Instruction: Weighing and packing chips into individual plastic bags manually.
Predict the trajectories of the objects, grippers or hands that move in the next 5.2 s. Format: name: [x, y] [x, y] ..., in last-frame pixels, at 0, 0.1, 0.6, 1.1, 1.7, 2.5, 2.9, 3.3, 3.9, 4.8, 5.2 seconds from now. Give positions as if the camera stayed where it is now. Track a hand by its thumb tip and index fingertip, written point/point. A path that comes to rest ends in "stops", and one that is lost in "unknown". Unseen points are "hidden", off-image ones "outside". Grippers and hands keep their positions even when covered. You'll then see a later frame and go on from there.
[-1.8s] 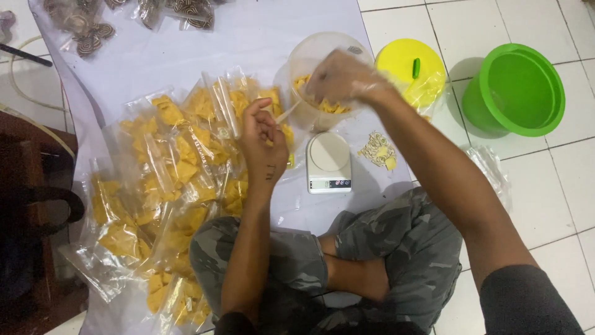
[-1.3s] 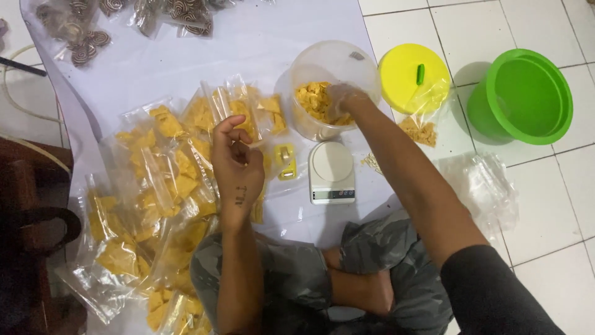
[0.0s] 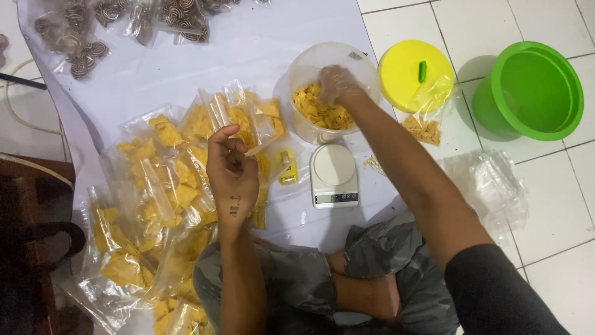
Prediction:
clear plastic bag for chips: [268, 156] [269, 155] [277, 158] [292, 170] [284, 177] [281, 173] [263, 165] [269, 159] stops
handful of yellow chips: hidden hidden [317, 91] [292, 150] [279, 172] [273, 175] [256, 168] [261, 159] stops
left hand: [249, 163]/[236, 128] [250, 162]/[238, 127] [262, 156]/[255, 130] [277, 157]/[269, 126] [268, 155]/[252, 124] [267, 155]/[249, 122] [240, 155]/[222, 127] [243, 156]/[221, 125] [243, 157]/[223, 125] stops
right hand: [323, 96]/[323, 94] [326, 97]/[326, 95] [324, 99]/[319, 90] [303, 155]/[300, 144] [289, 175]/[282, 170] [289, 173]/[283, 172] [346, 81]/[337, 90] [321, 113]/[321, 103] [304, 126]/[297, 87] [311, 108]/[308, 100] [325, 108]/[322, 104]

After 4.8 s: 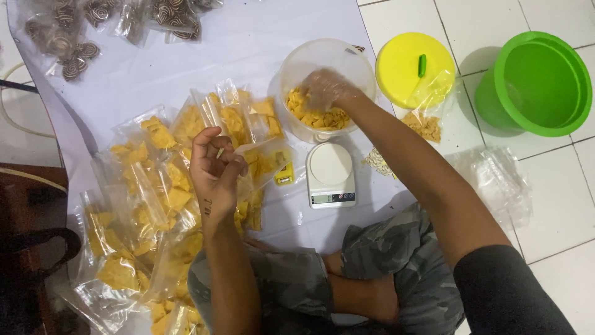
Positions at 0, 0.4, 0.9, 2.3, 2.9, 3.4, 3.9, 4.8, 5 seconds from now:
clear plastic bag for chips: [263, 160] [263, 161] [263, 160] [290, 176] [314, 267] outside [396, 287] [342, 178] [339, 178]
handful of yellow chips: [256, 164] [255, 164] [256, 164] [288, 178] [310, 277] outside [377, 310] [343, 169] [343, 168]
left hand: [239, 161]/[218, 130] [237, 162]/[215, 131] [238, 161]/[217, 130] [274, 171]/[258, 138] [299, 255]/[284, 215] [317, 290]/[318, 238] [367, 283]/[365, 283] [313, 175]/[302, 169] [318, 200]/[302, 193]
right hand: [306, 106]/[304, 98] [321, 106]/[318, 102] [307, 102]/[307, 102] [320, 163]/[314, 157] [334, 260]/[306, 223] outside [429, 271]/[422, 268] [370, 197]/[369, 189] [357, 214]/[356, 197]

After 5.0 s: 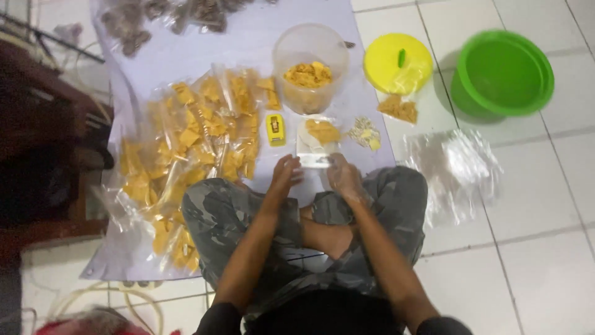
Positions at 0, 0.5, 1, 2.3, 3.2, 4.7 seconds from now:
clear plastic bag for chips: [318, 140] [317, 141] [317, 142] [313, 141] [335, 170] [303, 168]
handful of yellow chips: [322, 131] [319, 132] [318, 134] [311, 133] [323, 176] [288, 173]
left hand: [299, 156]/[290, 156] [305, 160]/[307, 167] [310, 161]/[311, 164] [297, 153]/[298, 161] [306, 173]/[323, 154] [278, 158]/[286, 160]
right hand: [329, 168]/[330, 156] [331, 152]/[335, 152] [326, 156]/[330, 162] [328, 150]/[334, 154] [349, 141]/[337, 127] [370, 121]/[370, 118]

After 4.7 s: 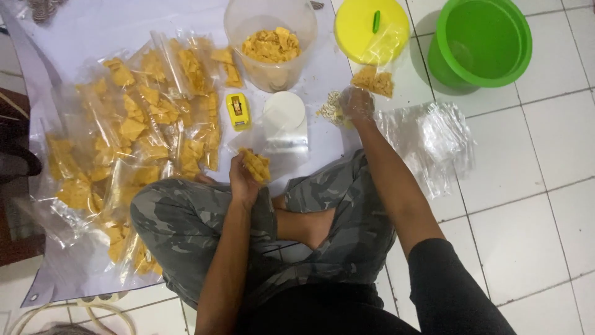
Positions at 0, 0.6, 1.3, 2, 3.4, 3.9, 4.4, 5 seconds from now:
clear plastic bag for chips: [271, 158] [266, 160] [267, 161] [259, 159] [263, 161] [260, 165] [272, 180] [275, 179]
small paper label: hidden hidden [287, 118] [281, 135] [301, 139] [288, 161] [276, 181] [273, 174]
handful of yellow chips: [255, 165] [253, 166] [257, 167] [252, 167] [253, 166] [256, 173] [262, 174] [268, 176]
left hand: [241, 150]/[252, 150] [240, 153]/[250, 151] [241, 151]/[251, 150] [232, 153]/[246, 150] [233, 154]/[244, 150] [252, 155]/[229, 150] [268, 168]/[242, 154] [261, 182]/[231, 153]
right hand: [342, 97]/[343, 94] [344, 93]/[343, 91] [285, 118]/[291, 114] [279, 135]/[289, 135] [311, 132]/[294, 131] [283, 153]/[280, 152] [271, 174]/[268, 179] [301, 157]/[299, 159]

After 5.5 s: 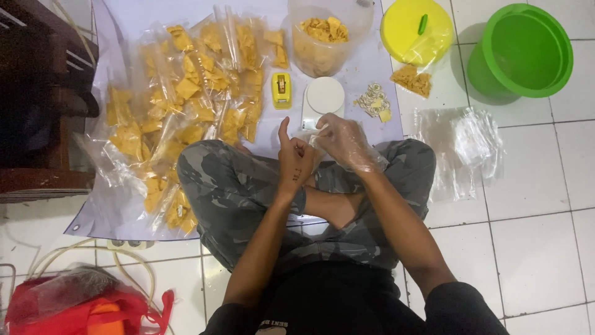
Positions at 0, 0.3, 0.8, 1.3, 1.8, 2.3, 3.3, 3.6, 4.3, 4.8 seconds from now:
clear plastic bag for chips: [312, 147] [313, 147] [310, 146] [306, 128] [309, 150] [305, 143] [304, 159] [318, 154] [278, 158] [309, 151]
small paper label: [316, 135] [320, 133] [319, 140] [318, 149] [317, 158] [320, 162] [326, 169] [316, 167] [293, 163] [311, 163]
handful of yellow chips: hidden hidden hidden hidden [302, 165] [301, 157] [300, 174] [312, 163] [268, 169] [299, 162]
left hand: [306, 149]/[285, 120] [306, 147]/[286, 119] [301, 146]/[282, 117] [302, 140]/[277, 111] [296, 142]/[295, 131] [278, 138]/[297, 133] [274, 151]/[279, 137] [282, 142]/[297, 143] [248, 150]/[253, 142] [270, 149]/[291, 142]
right hand: [323, 138]/[318, 125] [319, 136]/[319, 125] [317, 137]/[310, 111] [306, 144]/[310, 126] [326, 129]/[312, 130] [332, 125]/[316, 121] [332, 132]/[325, 117] [362, 129]/[353, 131] [311, 130]/[305, 124] [370, 135]/[345, 134]

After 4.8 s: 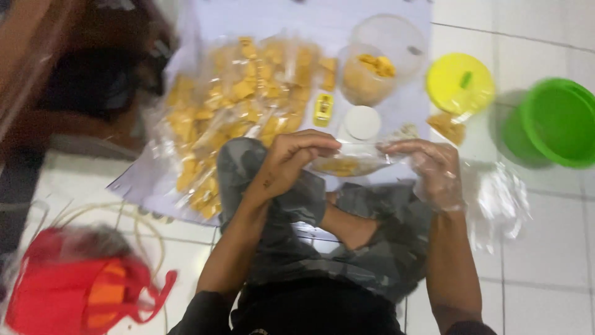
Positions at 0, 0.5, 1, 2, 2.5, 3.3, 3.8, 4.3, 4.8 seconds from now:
clear plastic bag for chips: [351, 158] [379, 160] [371, 166] [361, 162] [369, 161] [368, 158] [375, 149] [378, 152] [376, 157]
small paper label: [350, 170] [366, 175] [383, 180] hidden hidden hidden hidden hidden [389, 166]
handful of yellow chips: [340, 166] [369, 166] [361, 174] [348, 170] [357, 167] [357, 163] [365, 152] [367, 157] [365, 162]
left hand: [318, 148]/[338, 146] [351, 136]/[360, 133] [350, 155]/[357, 138] [360, 146]/[365, 143] [348, 141]/[361, 144] [348, 138]/[360, 138] [352, 133]/[364, 123] [356, 140]/[368, 134] [349, 138]/[365, 137]
right hand: [412, 155]/[386, 151] [413, 154]/[415, 150] [402, 149]/[401, 143] [383, 191]/[402, 131] [410, 151]/[406, 146] [407, 147]/[405, 142] [411, 142]/[413, 131] [409, 148]/[412, 140] [412, 145]/[407, 144]

